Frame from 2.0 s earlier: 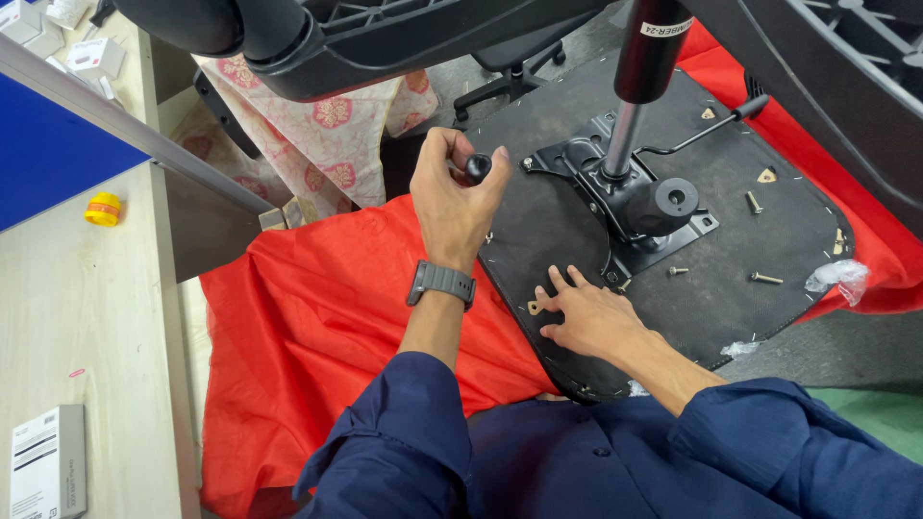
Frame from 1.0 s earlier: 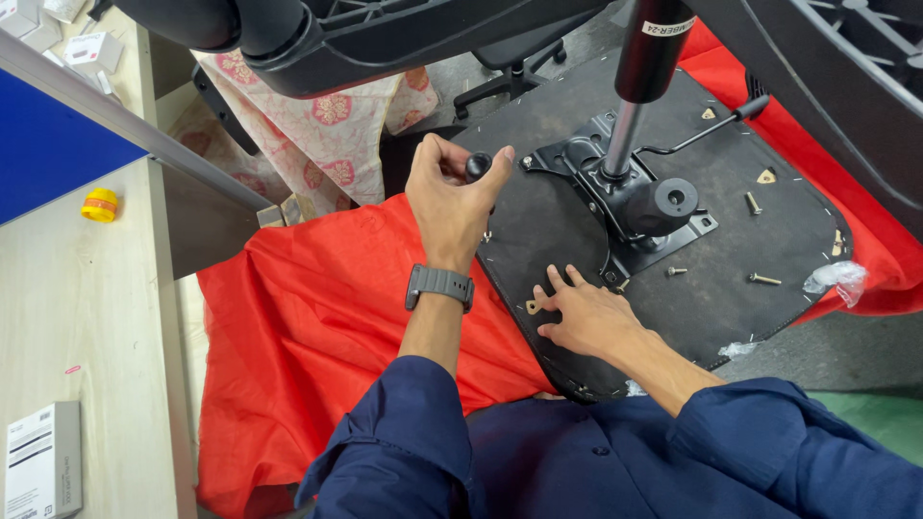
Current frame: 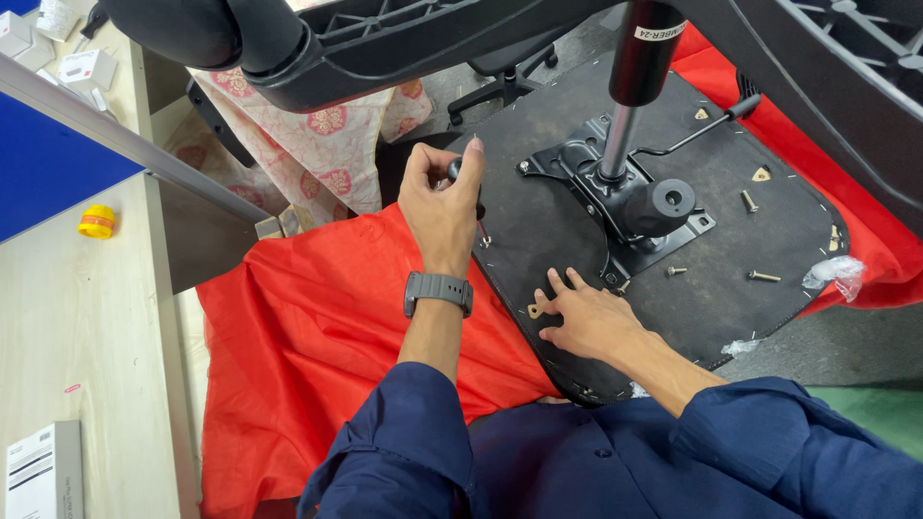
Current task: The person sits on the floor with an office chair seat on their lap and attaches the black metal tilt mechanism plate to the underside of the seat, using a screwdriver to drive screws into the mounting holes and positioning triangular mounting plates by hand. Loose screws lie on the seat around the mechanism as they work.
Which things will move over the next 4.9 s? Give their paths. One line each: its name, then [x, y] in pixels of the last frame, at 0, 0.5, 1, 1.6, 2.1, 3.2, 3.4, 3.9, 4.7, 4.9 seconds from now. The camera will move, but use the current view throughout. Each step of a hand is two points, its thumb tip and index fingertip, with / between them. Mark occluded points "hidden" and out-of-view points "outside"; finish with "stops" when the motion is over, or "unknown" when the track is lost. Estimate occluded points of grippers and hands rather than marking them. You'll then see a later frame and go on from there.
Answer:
black-handled screwdriver: [467, 193] [454, 193] [470, 179] [458, 188] [478, 178] [495, 175] [480, 176] [466, 186] [481, 189] [488, 187]
left hand: [474, 142]/[460, 173] [472, 137]/[476, 162] [486, 141]/[492, 156] [469, 130]/[489, 165] [472, 137]/[489, 143] [483, 133]/[504, 147] [492, 131]/[504, 147] [486, 142]/[472, 164] [470, 138]/[496, 157] [494, 140]/[507, 159]

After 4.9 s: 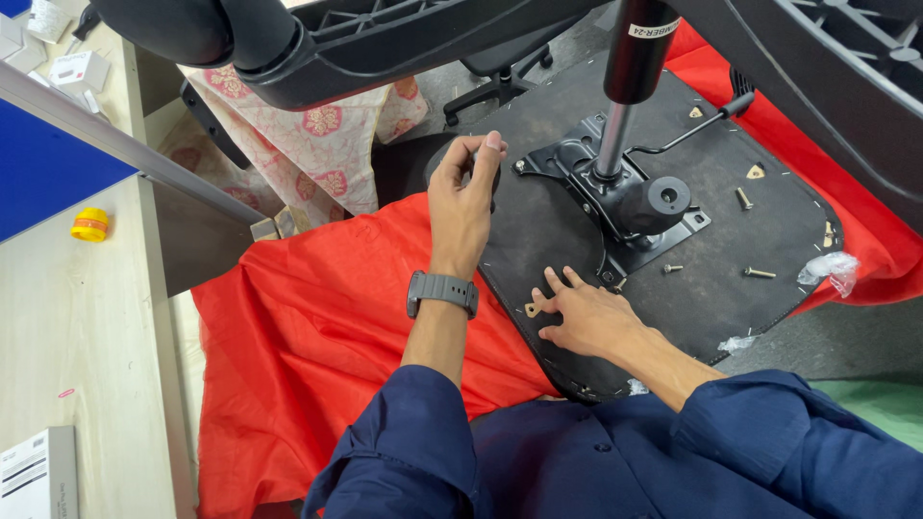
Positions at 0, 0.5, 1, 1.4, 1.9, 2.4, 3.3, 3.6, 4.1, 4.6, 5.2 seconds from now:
black-handled screwdriver: [485, 185] [475, 181] [468, 177] [478, 183] [473, 180] [467, 190] [465, 185] [482, 183] [457, 195] [472, 197] [466, 188]
left hand: [490, 138]/[503, 157] [506, 143]/[479, 167] [501, 129]/[498, 166] [470, 134]/[493, 148] [500, 140]/[473, 169] [466, 128]/[479, 156] [500, 147]/[489, 172] [480, 138]/[499, 154] [485, 148]/[470, 167] [452, 141]/[474, 153] [487, 151]/[477, 166]

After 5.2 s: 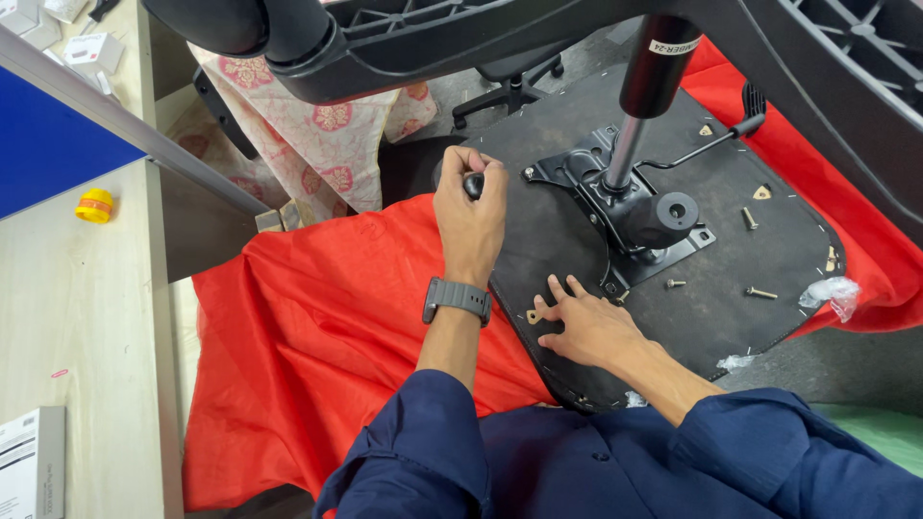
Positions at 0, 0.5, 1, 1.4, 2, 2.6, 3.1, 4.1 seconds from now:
black-handled screwdriver: [476, 193] [482, 189] [474, 191] [473, 204] [467, 204] [434, 263] [443, 272] [472, 277]
silver screw: hidden hidden [494, 247] [495, 242] [496, 245] [496, 248] [513, 251] [549, 256]
left hand: [498, 158]/[487, 171] [486, 152]/[501, 163] [504, 146]/[480, 163] [469, 155]/[475, 163] [470, 167]/[449, 167] [382, 218]/[385, 229] [394, 226]/[397, 239] [417, 225]/[426, 240]
right hand: [547, 345]/[538, 307] [549, 347]/[539, 307] [550, 345]/[539, 306] [548, 340]/[539, 302] [546, 327]/[543, 296] [499, 239]/[514, 239] [500, 247]/[500, 245] [560, 287]/[553, 262]

